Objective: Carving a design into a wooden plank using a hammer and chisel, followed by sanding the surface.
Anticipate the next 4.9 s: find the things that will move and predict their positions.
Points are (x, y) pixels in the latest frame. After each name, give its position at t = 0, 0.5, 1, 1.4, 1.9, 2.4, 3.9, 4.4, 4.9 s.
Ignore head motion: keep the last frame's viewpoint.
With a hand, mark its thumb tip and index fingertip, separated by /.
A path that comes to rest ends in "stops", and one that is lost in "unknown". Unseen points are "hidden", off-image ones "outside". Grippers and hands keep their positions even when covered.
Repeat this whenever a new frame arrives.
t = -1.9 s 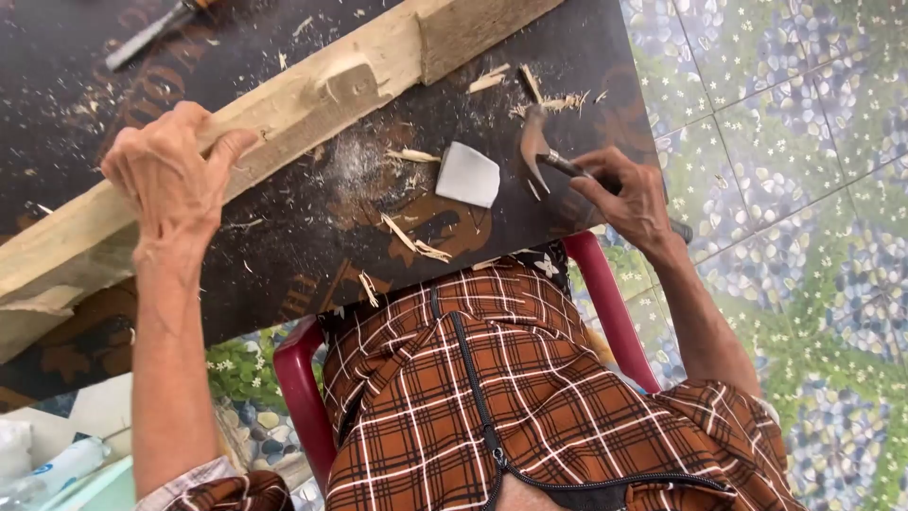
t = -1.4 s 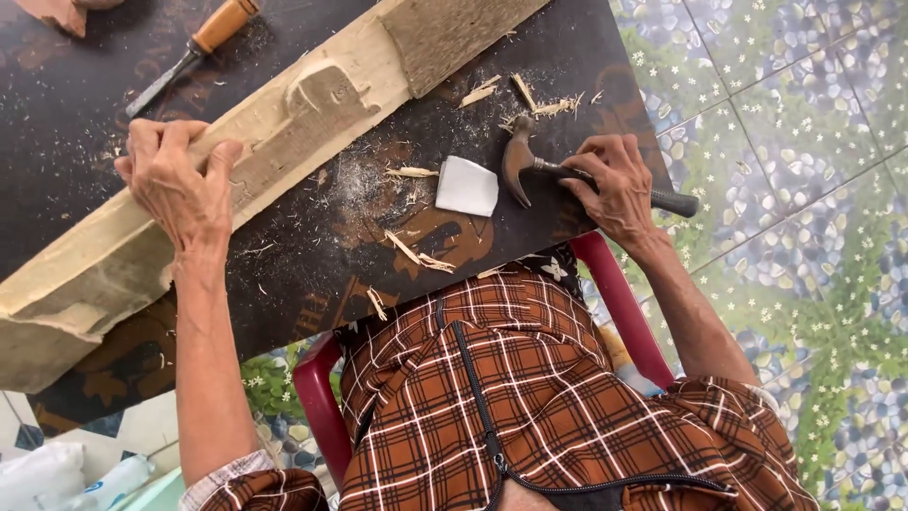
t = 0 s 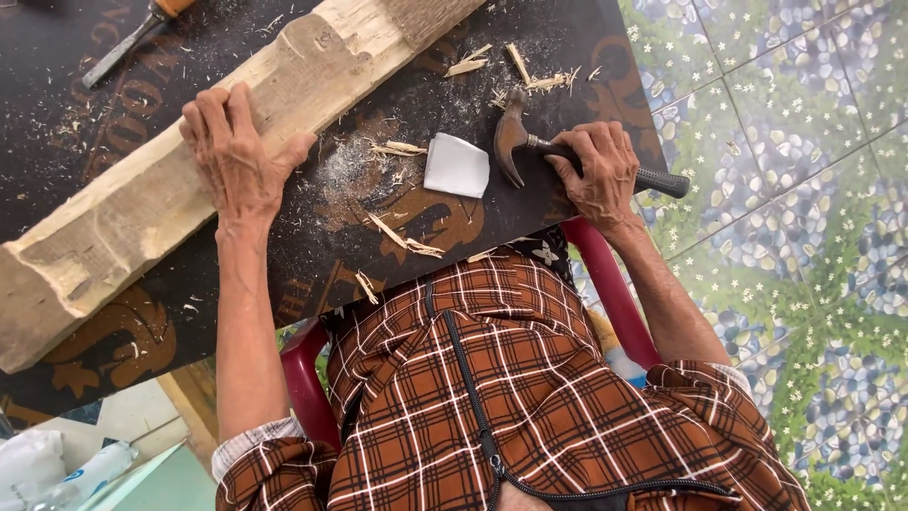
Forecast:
long carved wooden plank: (315, 68) (323, 62) (310, 63) (314, 63) (315, 63) (311, 74) (302, 85) hidden hidden
claw hammer with black grip: (579, 156) (574, 152) (556, 175) stops
folded white sandpaper: (457, 166) (457, 166) (457, 166) (457, 166) (448, 162) (391, 73) (393, 66) (380, 71) (409, 46)
left hand: (312, 138)/(249, 108) (302, 120)/(237, 77) (273, 92)/(222, 65) (275, 85)/(219, 65) (300, 114)/(230, 77) (295, 108)/(235, 83) (291, 108)/(206, 41) unknown
right hand: (549, 149)/(560, 143) (542, 147)/(559, 137) (414, 56)/(380, 49) (394, 84)/(361, 66) (431, 180)/(436, 119) (395, 60)/(390, 60) (388, 45)/(388, 53) (380, 50)/(380, 55) (408, 49)/(416, 34)

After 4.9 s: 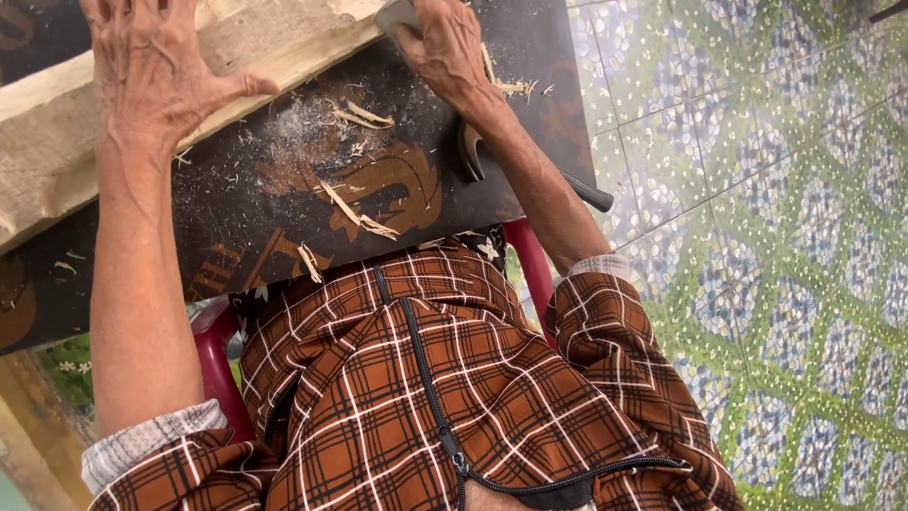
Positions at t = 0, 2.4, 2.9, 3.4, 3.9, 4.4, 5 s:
folded white sandpaper: (397, 18) (367, 59) (383, 99) stops
right hand: (395, 21)/(407, 8) (371, 42)/(377, 24) (375, 84)/(388, 62) (348, 28)/(365, 34) (362, 40)/(375, 49) (412, 9)/(409, 33) (361, 85)/(380, 58)

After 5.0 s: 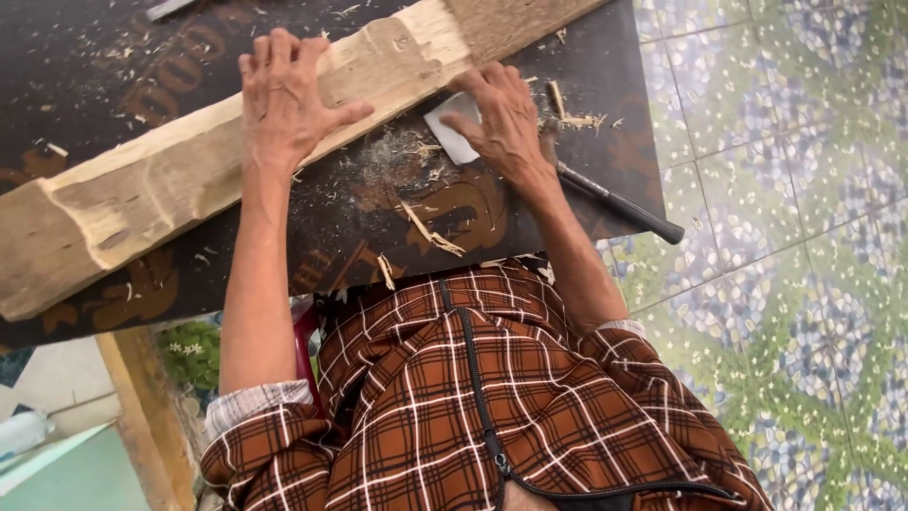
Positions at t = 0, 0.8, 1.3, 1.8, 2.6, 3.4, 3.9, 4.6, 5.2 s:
folded white sandpaper: (454, 128) (467, 87) (429, 96) (438, 89) (418, 75) (396, 74) (476, 71) (478, 82) (457, 88)
left hand: (372, 111)/(320, 51) (373, 107)/(318, 50) (375, 112)/(320, 51) (371, 113)/(317, 51) (374, 107)/(317, 23) (379, 108)/(319, 19) (374, 107)/(319, 38) stops
right hand: (439, 114)/(458, 92) (468, 79)/(472, 74) (436, 77)/(436, 77) (437, 75)/(439, 69) (455, 58)/(429, 59) (401, 63)/(398, 66) (483, 49)/(489, 35) (482, 63)/(486, 28) (464, 72)/(461, 45)

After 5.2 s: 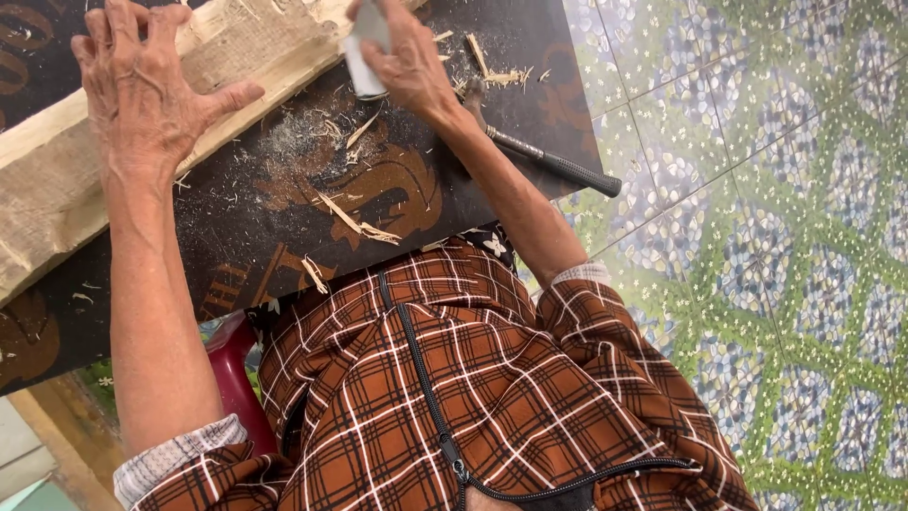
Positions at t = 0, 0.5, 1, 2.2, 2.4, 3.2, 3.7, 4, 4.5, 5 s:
long carved wooden plank: (278, 34) (283, 33) (281, 30) (280, 37) (283, 31) (280, 27) (280, 24) (274, 36) (278, 49) (267, 55)
folded white sandpaper: (366, 54) (372, 45) (345, 67) (380, 42) (351, 62) (359, 56) (392, 63) (377, 105) (338, 71) (204, 140)
left hand: (266, 86)/(179, 15) (268, 87)/(182, 14) (267, 83)/(180, 11) (268, 83)/(186, 8) (272, 85)/(183, 14) (271, 85)/(183, 18) (257, 73)/(174, 10) (156, 58)/(145, 21) outside outside
right hand: (370, 35)/(360, 2) (377, 30)/outside (356, 45)/(345, 16) (386, 28)/outside (353, 48)/(342, 22) (368, 41)/(358, 14) (386, 51)/(390, 11) (373, 97)/(365, 59) (334, 67)/(338, 60) (211, 107)/(205, 121)

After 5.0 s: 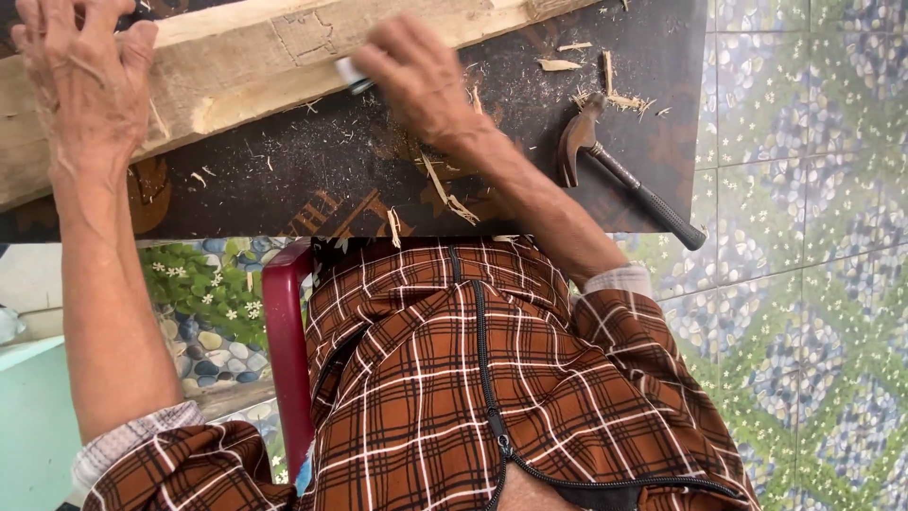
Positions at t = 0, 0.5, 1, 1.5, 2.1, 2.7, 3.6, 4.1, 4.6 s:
long carved wooden plank: (423, 17) (423, 12) (421, 15) (433, 8) (439, 5) outside outside outside (417, 7)
folded white sandpaper: (355, 75) (329, 88) (323, 98) (328, 97) (384, 82) (384, 81) (390, 82) (387, 82) (410, 77)
left hand: (146, 14)/(126, 0) (154, 17)/outside (155, 11)/outside (149, 19)/(132, 5) (152, 32)/(132, 12) (146, 33)/(125, 10) (137, 32)/(119, 13) (129, 30)/(109, 10) (130, 31)/(117, 12)
right hand: (371, 48)/(362, 58) (346, 60)/(335, 67) (340, 73)/(329, 77) (355, 91)/(337, 89) (410, 79)/(387, 72) (407, 82)/(388, 76) (409, 84)/(395, 79) (408, 82)/(391, 77) (428, 58)/(411, 61)

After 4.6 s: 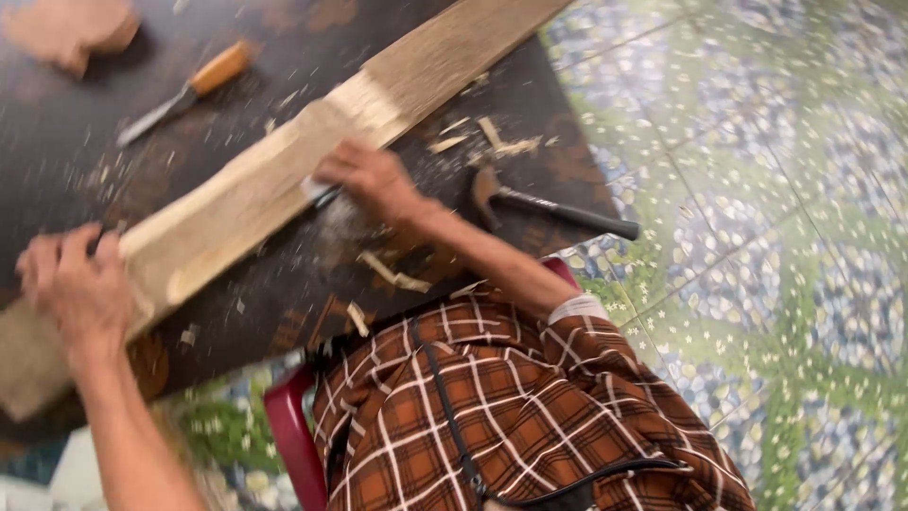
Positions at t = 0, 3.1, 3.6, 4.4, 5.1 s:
folded white sandpaper: (321, 190) (331, 173) (234, 244) (350, 159) (452, 154)
left hand: (104, 239)/(93, 229) (108, 220)/(77, 214) (107, 222)/(89, 218) (100, 225)/(85, 220) (89, 236)/(81, 236)
right hand: (330, 171)/(315, 179) (319, 162)/(315, 168) (253, 212)/(220, 227) (356, 138)/(346, 141) (445, 160)/(446, 118)

